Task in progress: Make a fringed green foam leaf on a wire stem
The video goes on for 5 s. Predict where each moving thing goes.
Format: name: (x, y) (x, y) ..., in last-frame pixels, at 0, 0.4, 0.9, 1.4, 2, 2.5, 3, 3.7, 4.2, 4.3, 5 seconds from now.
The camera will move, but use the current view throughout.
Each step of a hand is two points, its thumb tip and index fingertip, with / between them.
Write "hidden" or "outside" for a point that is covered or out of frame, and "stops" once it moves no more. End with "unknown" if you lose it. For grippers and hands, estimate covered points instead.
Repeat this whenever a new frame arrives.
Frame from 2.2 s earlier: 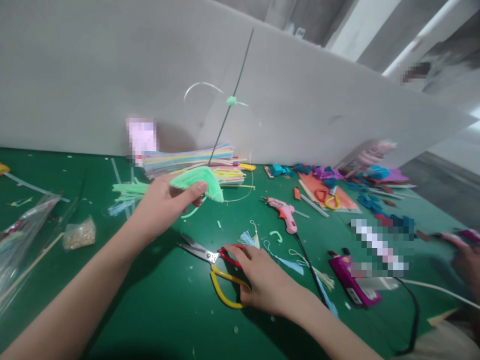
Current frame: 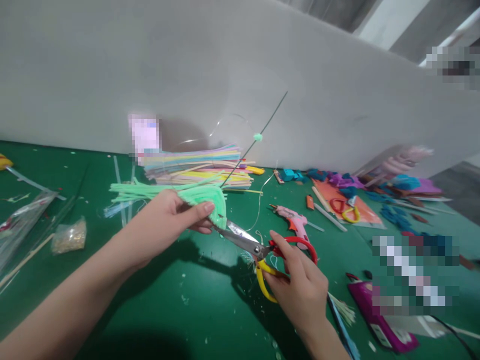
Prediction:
green fuzzy leaf on a wire frame with stem: (209, 198) (206, 197) (209, 201) (210, 199) (203, 189) (198, 187) (190, 175) (191, 176) (190, 179) (186, 175) (187, 170)
scissors with one red and one yellow handle: (264, 255) (264, 255) (263, 255) (259, 246) (263, 229) (261, 228) (262, 222) (257, 217) (257, 220) (261, 221) (219, 270)
left hand: (221, 207)/(214, 221) (217, 205)/(211, 220) (218, 213)/(211, 223) (222, 204)/(212, 222) (207, 196)/(212, 206) (207, 193)/(210, 202) (204, 181)/(209, 184) (201, 182)/(210, 187) (199, 185)/(208, 187) (195, 181)/(204, 183) (198, 178)/(206, 182)
right hand: (267, 257)/(270, 234) (266, 257)/(269, 236) (262, 257)/(263, 239) (268, 241)/(262, 237) (264, 222)/(266, 227) (263, 219)/(266, 225) (251, 224)/(268, 217) (255, 210)/(265, 210) (258, 211)/(269, 218) (256, 220)/(271, 224) (223, 285)/(221, 252)

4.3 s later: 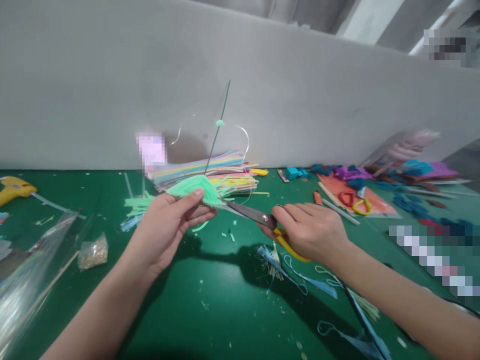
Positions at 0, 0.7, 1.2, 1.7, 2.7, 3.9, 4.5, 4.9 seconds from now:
scissors with one red and one yellow handle: (271, 222) (235, 274) (282, 259) (278, 239) (277, 236) (278, 234) (276, 233) (274, 233)
left hand: (205, 190)/(213, 191) (210, 189)/(217, 192) (208, 188)/(213, 187) (214, 191)/(217, 194) (211, 195)/(216, 203) (208, 197)/(217, 204) (209, 198)/(218, 201) (207, 199)/(215, 206)
right hand: (265, 222)/(280, 224) (240, 289)/(234, 256) (289, 261)/(278, 233) (274, 239)/(276, 219) (272, 235)/(277, 221) (289, 228)/(288, 231) (280, 225)/(287, 234) (281, 225)/(284, 231)

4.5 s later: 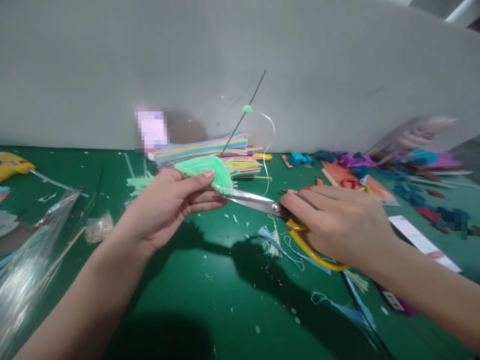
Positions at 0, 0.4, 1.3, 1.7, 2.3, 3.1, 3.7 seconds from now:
scissors with one red and one yellow handle: (283, 211) (281, 211) (275, 209) (275, 200) (278, 200) (276, 211) (254, 254)
left hand: (217, 174)/(226, 178) (214, 176)/(223, 183) (208, 164)/(225, 167) (207, 161)/(222, 163) (213, 169)/(224, 168) (216, 169)/(228, 172) (210, 154)/(229, 164)
right hand: (289, 203)/(295, 212) (290, 203)/(291, 210) (257, 246)/(281, 207) (272, 200)/(278, 191) (280, 190)/(286, 198) (272, 201)/(286, 207) (242, 278)/(249, 241)

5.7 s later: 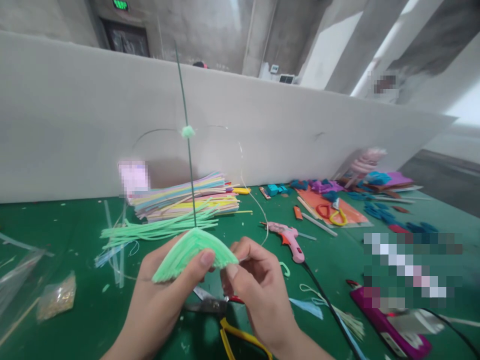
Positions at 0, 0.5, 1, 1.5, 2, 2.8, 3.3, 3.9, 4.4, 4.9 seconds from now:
green fuzzy leaf on a wire frame with stem: (195, 249) (186, 245) (187, 242) (189, 241) (190, 241) (189, 245) (194, 247) stops
right hand: (224, 263)/(238, 275) (224, 259)/(227, 266) (224, 259)/(229, 267) (224, 255)/(229, 264) (225, 254)/(232, 266) (226, 257)/(226, 262) (228, 254)/(233, 263) (229, 255)/(236, 264) (221, 259)/(226, 268) (219, 261)/(222, 267)

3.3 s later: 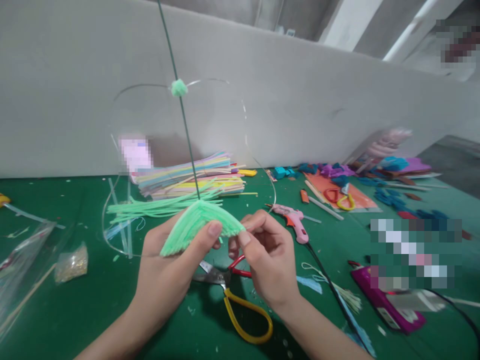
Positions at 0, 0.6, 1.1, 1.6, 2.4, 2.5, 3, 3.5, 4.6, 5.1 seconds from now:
green fuzzy leaf on a wire frame with stem: (200, 221) (202, 222) (200, 222) (200, 222) (206, 225) (203, 223) (208, 218) (218, 221) (238, 213) (251, 205)
left hand: (218, 222)/(215, 245) (219, 225)/(218, 245) (219, 225)/(216, 245) (219, 225)/(220, 242) (222, 227)/(222, 244) (218, 226)/(215, 244) (204, 214)/(209, 239) (206, 218)/(223, 233) (216, 221)/(218, 209) (222, 230)/(221, 241)
right hand: (236, 229)/(241, 238) (237, 231)/(244, 240) (230, 234)/(235, 243) (228, 236)/(230, 241) (229, 237)/(241, 249) (225, 239)/(233, 244) (223, 236)/(232, 243) (232, 232)/(240, 245) (230, 229)/(227, 239) (241, 222)/(242, 236)

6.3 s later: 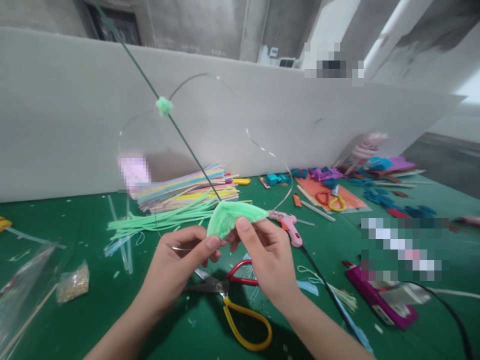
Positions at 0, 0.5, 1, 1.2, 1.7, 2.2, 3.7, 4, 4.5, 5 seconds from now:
green fuzzy leaf on a wire frame with stem: (231, 216) (222, 210) (201, 219) (200, 215) (177, 209) (189, 233) (197, 258) (198, 261) (219, 223) (191, 261)
left hand: (221, 238)/(217, 254) (204, 224)/(201, 241) (203, 227)/(203, 240) (200, 222)/(200, 232) (162, 219)/(168, 201) (169, 249)/(169, 251) (189, 269)/(199, 247) (192, 270)/(201, 252) (200, 253)/(199, 254) (153, 293)/(161, 289)
right hand: (239, 217)/(231, 238) (252, 216)/(240, 245) (230, 230)/(222, 267) (223, 226)/(209, 236) (248, 200)/(221, 207) (258, 298)/(232, 275) (197, 254)/(204, 257) (196, 258)/(202, 262) (228, 219)/(232, 235) (241, 320)/(231, 281)

